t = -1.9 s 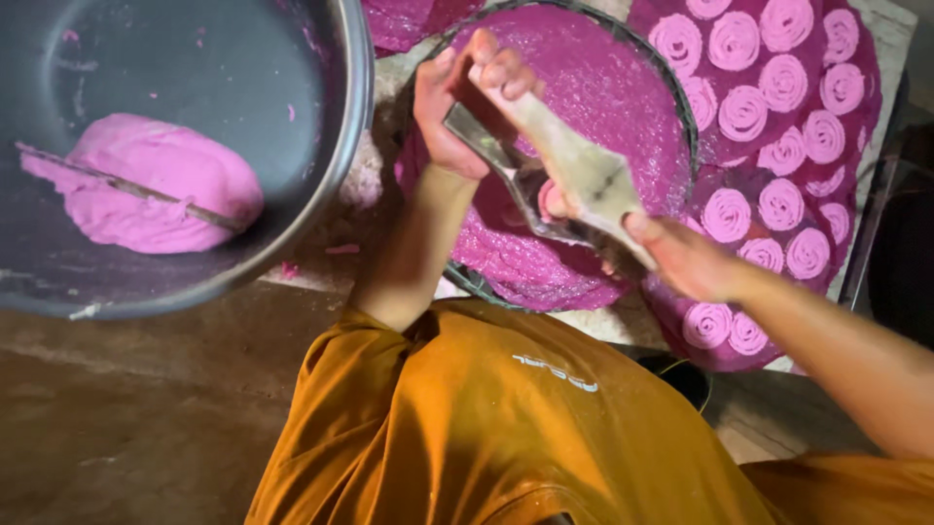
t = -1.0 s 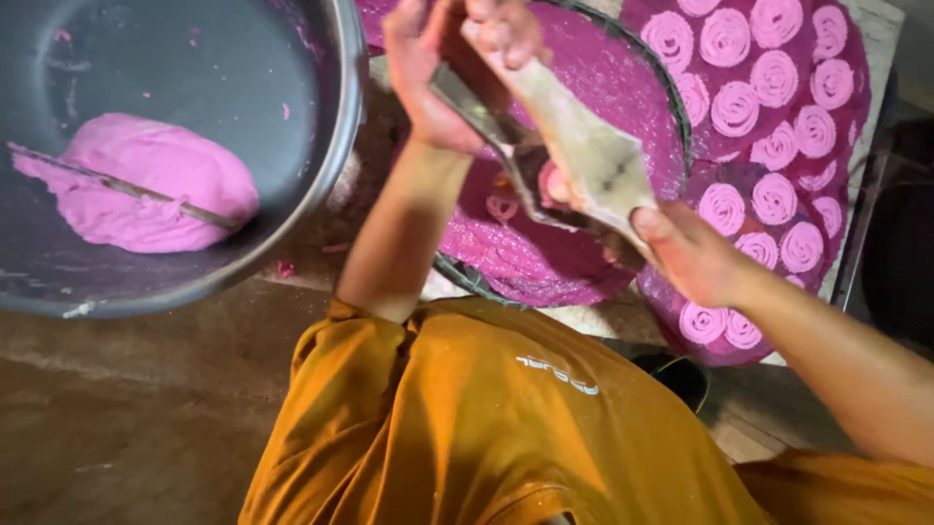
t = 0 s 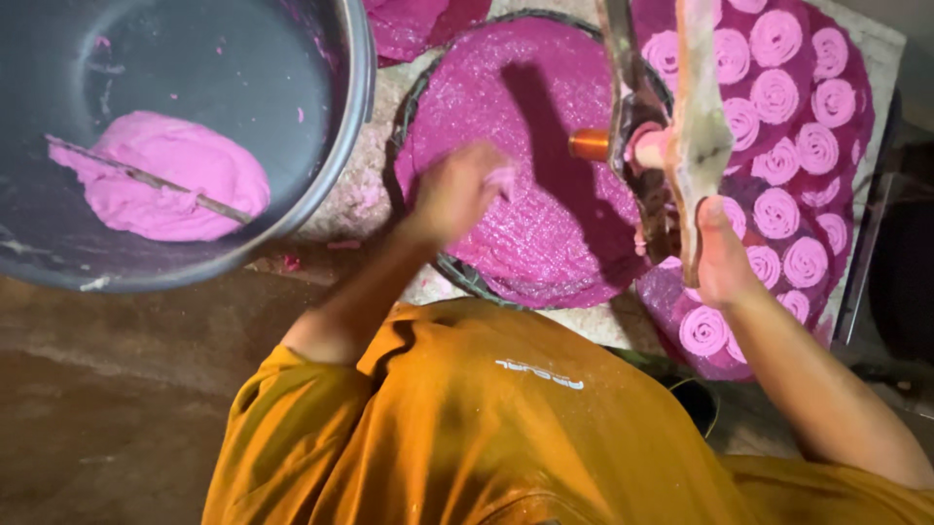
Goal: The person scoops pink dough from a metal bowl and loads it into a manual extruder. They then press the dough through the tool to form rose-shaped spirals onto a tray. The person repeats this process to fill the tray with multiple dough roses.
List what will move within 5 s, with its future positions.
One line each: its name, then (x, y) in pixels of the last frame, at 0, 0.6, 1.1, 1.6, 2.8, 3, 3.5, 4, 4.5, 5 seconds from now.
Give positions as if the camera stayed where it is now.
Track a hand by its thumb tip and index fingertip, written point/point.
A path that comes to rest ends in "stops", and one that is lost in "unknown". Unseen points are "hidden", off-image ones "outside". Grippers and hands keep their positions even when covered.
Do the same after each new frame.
wooden hand-press dough extruder: (664, 146) (550, 187) (550, 202) (551, 189) (586, 160) (556, 164) (636, 142) (551, 485) (391, 274) (185, 248)
small pink dough squiggle: (501, 181) (468, 68) stops
left hand: (502, 184)/(517, 166) (414, 52)/(456, 82) (395, 55)/(446, 91) (387, 16)/(444, 55) outside/(508, 30) (481, 16)/(494, 45) (599, 205)/(620, 94) (495, 291)/(491, 224) (350, 314)/(395, 302) (217, 288)/(228, 253)
right hand: (721, 203)/(647, 188) (614, 219)/(595, 261) (619, 230)/(599, 271) (628, 231)/(603, 268) (655, 198)/(641, 244) (600, 195)/(599, 229) (701, 232)/(667, 207) (685, 501)/(682, 418) (541, 137)/(538, 126) (388, 242)/(408, 183)

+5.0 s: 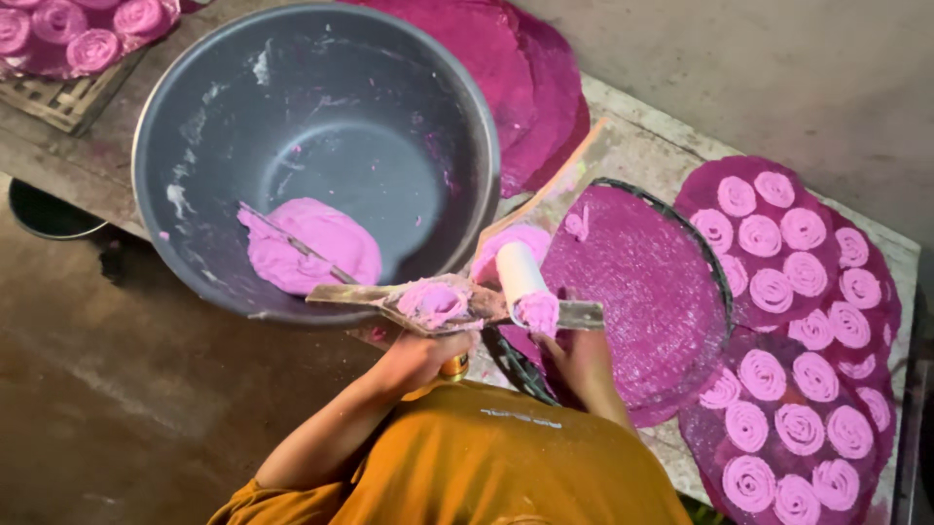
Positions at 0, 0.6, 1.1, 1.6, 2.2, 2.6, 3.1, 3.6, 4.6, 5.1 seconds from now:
wooden hand-press dough extruder: (460, 303) (288, 289) (220, 319) (273, 284) (198, 260) (174, 237) (134, 215) (127, 217) (124, 199) (143, 138)
thin wooden scraper stick: (299, 245) (299, 245) (299, 245) (299, 245) (299, 245) (299, 245) (299, 245) (299, 245) (328, 261) (249, 226)
loose pink dough spiral: hidden (603, 255) (648, 213) (534, 213) (209, 260) (138, 244) hidden hidden hidden hidden
left hand: (471, 335)/(484, 313) (312, 330)/(325, 330) (267, 339)/(274, 336) (304, 300)/(291, 291) (232, 268)/(198, 219) (189, 224)/(177, 200) (166, 215)/(120, 171) (157, 221)/(121, 172) (153, 198)/(104, 151) (153, 134)/(83, 69)
right hand: (538, 341)/(564, 299) (621, 237)/(620, 230) (679, 217)/(651, 207) (556, 220)/(529, 201) (222, 273)/(173, 225) (169, 306)/(124, 262) (290, 300)/(280, 281) (139, 261)/(41, 224) (334, 267)/(322, 266) (262, 253)/(257, 216)

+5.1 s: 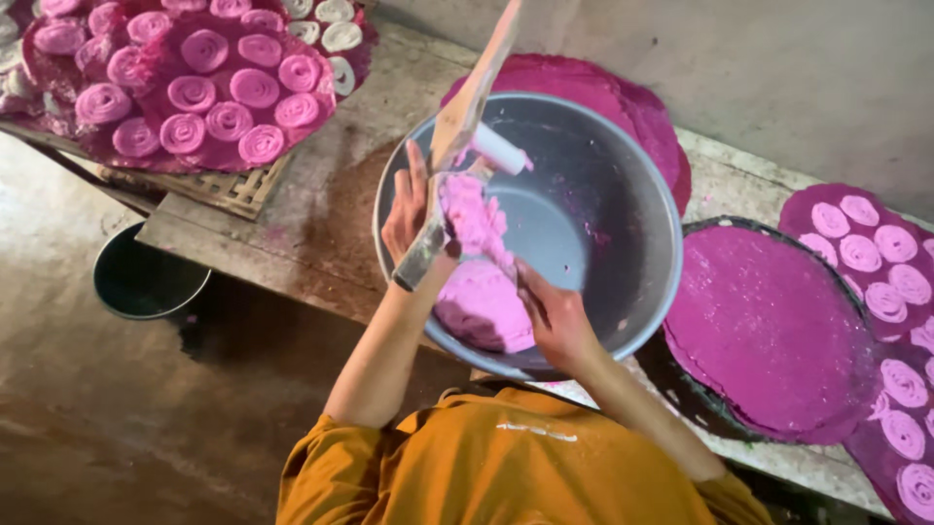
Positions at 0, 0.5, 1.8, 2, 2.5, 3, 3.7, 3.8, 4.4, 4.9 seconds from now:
wooden hand-press dough extruder: (455, 201) (469, 194) (476, 266) (487, 258) (477, 245) (438, 217) (447, 177) (417, 159) (690, 383) outside
thin wooden scraper stick: (511, 270) (528, 255) (536, 284) (544, 294) (536, 261) (535, 244) (497, 279) (503, 300) (387, 317) (387, 317)
left hand: (463, 198)/(421, 151) (481, 199)/(452, 146) (492, 277)/(480, 205) (506, 282)/(504, 209) (496, 261)/(483, 187) (463, 221)/(454, 192) (460, 196)/(414, 141) (438, 186)/(427, 151) (676, 398)/(685, 386) outside/(921, 440)
right hand: (525, 293)/(520, 261) (543, 277)/(539, 245) (617, 302)/(602, 281) (539, 298)/(540, 287) (580, 290)/(567, 263) (560, 260)/(554, 221) (525, 304)/(521, 281) (518, 325)/(510, 299) (868, 375)/(866, 294) outside

